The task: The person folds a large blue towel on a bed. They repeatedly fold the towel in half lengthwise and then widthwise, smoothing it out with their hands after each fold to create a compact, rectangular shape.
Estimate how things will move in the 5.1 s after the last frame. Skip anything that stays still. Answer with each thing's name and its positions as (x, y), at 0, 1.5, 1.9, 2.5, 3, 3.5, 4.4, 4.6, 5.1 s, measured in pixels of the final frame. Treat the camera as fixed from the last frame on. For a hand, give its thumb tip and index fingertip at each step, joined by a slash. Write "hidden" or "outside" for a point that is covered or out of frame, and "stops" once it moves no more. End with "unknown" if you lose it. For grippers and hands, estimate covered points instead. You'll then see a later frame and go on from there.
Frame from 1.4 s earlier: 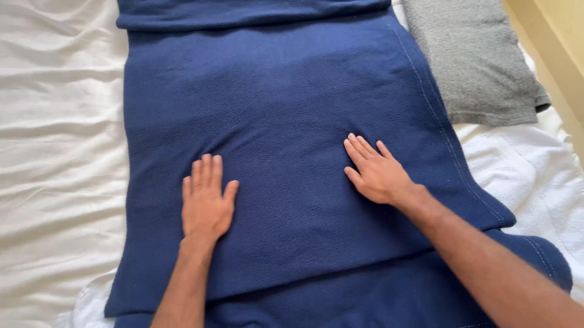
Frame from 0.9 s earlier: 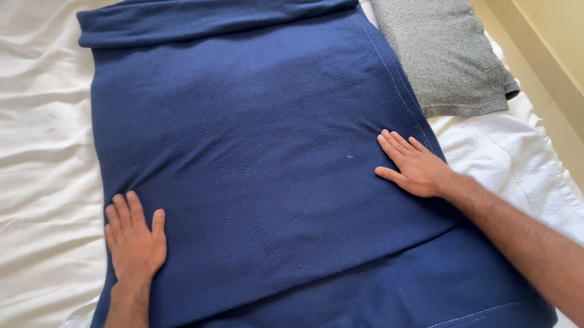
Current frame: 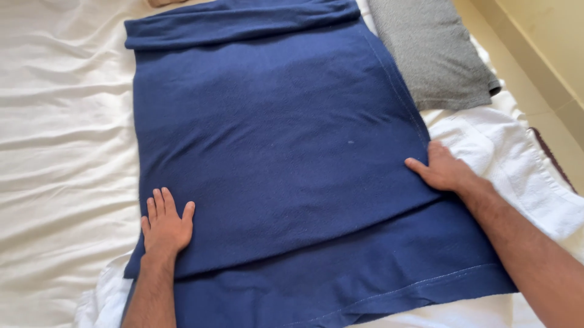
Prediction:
large blue towel: (292, 159) (291, 157) (290, 170) (290, 180) (289, 169) stops
left hand: (190, 203)/(163, 190) (102, 206)/(112, 214) (91, 253)/(88, 260) (136, 240)/(116, 233) (255, 228)/(229, 200) (188, 224)/(152, 223) (214, 200)/(193, 178) (220, 200)/(199, 179) (199, 193)/(174, 180)
right hand: (408, 160)/(434, 144) (459, 111)/(458, 114) (498, 143)/(497, 147) (473, 160)/(486, 157) (303, 207)/(305, 174) (317, 207)/(326, 173) (292, 215)/(296, 179) (261, 211)/(260, 181) (248, 189)/(249, 162)

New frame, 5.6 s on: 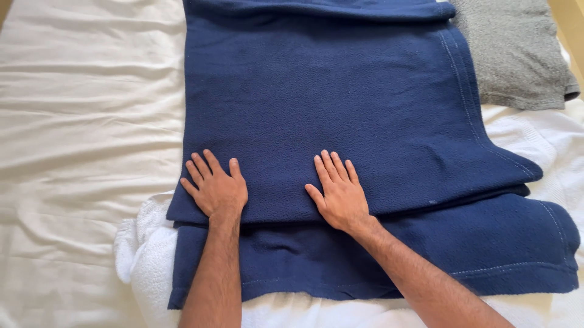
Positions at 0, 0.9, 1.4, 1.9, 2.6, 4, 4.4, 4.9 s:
left hand: (233, 161)/(205, 150) (236, 177)/(198, 168) (310, 197)/(287, 170) (220, 177)/(182, 173) (284, 172)/(272, 148) (258, 179)/(227, 162) (299, 194)/(275, 170) (291, 193)/(267, 172)
right hand: (308, 186)/(319, 156) (351, 201)/(378, 172) (343, 208)/(351, 177) (352, 201)/(369, 173) (295, 178)/(291, 154) (329, 207)/(339, 174) (335, 211)/(356, 175) (408, 181)/(413, 158)

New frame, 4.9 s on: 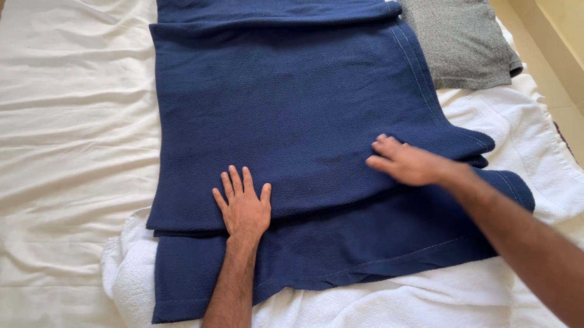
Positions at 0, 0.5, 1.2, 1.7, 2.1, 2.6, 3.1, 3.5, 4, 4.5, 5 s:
left hand: (267, 186)/(243, 169) (264, 190)/(240, 174) (347, 148)/(337, 127) (345, 150)/(326, 130) (345, 166)/(327, 143) (344, 182)/(325, 158) (358, 153)/(350, 131) (324, 147)/(312, 126) (345, 136)/(339, 114) (269, 138)/(260, 117) (220, 144)/(205, 124)
right hand: (373, 163)/(378, 144) (444, 153)/(450, 139) (365, 147)/(364, 124) (396, 127)/(412, 106) (409, 132)/(434, 115) (411, 131)/(445, 113) (369, 154)/(376, 125) (383, 133)/(404, 114) (371, 129)/(373, 105) (389, 117)/(406, 97) (403, 114)/(429, 94)

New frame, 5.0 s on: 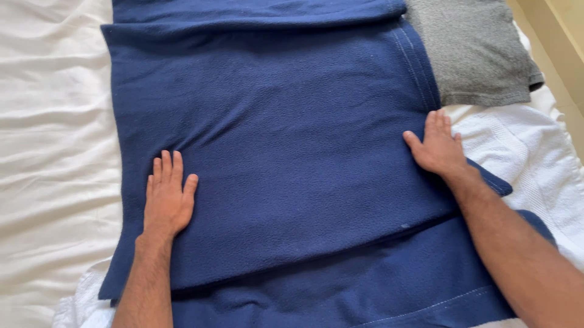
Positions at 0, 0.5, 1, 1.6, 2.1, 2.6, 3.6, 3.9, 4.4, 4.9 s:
large blue towel: (283, 169) (278, 162) (285, 162) (293, 164) (300, 194) (289, 184) stops
left hand: (194, 177)/(175, 153) (136, 163)/(105, 154) (121, 160)/(114, 162) (64, 220)/(48, 217) (101, 293)/(86, 287) (245, 238)/(224, 205) (177, 238)/(144, 223) (182, 232)/(153, 214) (194, 216)/(172, 199) (161, 220)/(131, 217)
right hand: (406, 133)/(434, 109) (429, 115)/(439, 107) (438, 99)/(444, 102) (512, 139)/(512, 136) (529, 203)/(524, 199) (326, 232)/(323, 196) (432, 172)/(438, 151) (434, 174)/(436, 148) (417, 167)/(415, 151) (419, 165)/(437, 140)

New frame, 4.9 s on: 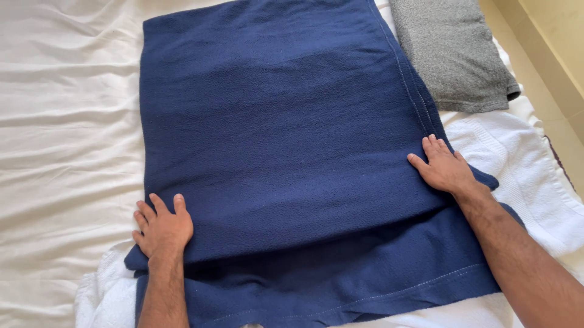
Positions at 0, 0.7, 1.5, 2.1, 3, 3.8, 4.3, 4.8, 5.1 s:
left hand: (180, 196)/(153, 195) (232, 207)/(204, 189) (261, 221)/(239, 193) (301, 236)/(294, 198) (198, 210)/(165, 206) (230, 206)/(197, 183) (269, 213)/(244, 191) (284, 206)/(266, 182) (314, 218)/(299, 184)
right hand: (411, 157)/(427, 137) (405, 172)/(419, 149) (394, 194)/(400, 167) (369, 213)/(363, 183) (393, 188)/(411, 161) (397, 182)/(409, 155) (355, 205)/(360, 175) (354, 199)/(353, 167) (328, 200)/(326, 170)

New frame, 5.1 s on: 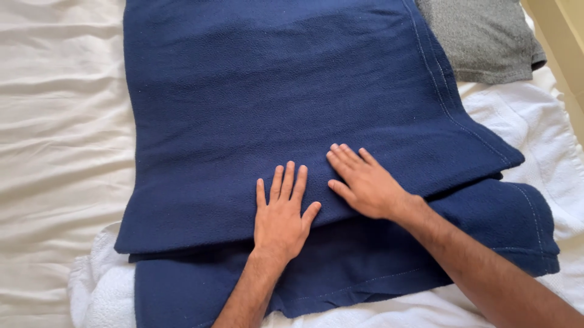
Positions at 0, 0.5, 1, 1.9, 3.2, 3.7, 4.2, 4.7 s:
left hand: (318, 203)/(302, 167) (285, 184)/(261, 159) (302, 207)/(277, 174) (279, 205)/(248, 180) (212, 179)/(194, 159) (195, 165)/(161, 152) (219, 162)/(197, 139) (194, 153)/(154, 141)
right hand: (332, 184)/(330, 152) (335, 179)/(343, 143) (323, 213)/(335, 169) (326, 221)/(340, 178) (406, 147)/(407, 127) (404, 123)/(431, 98) (361, 135)/(367, 104) (393, 111)/(414, 86)

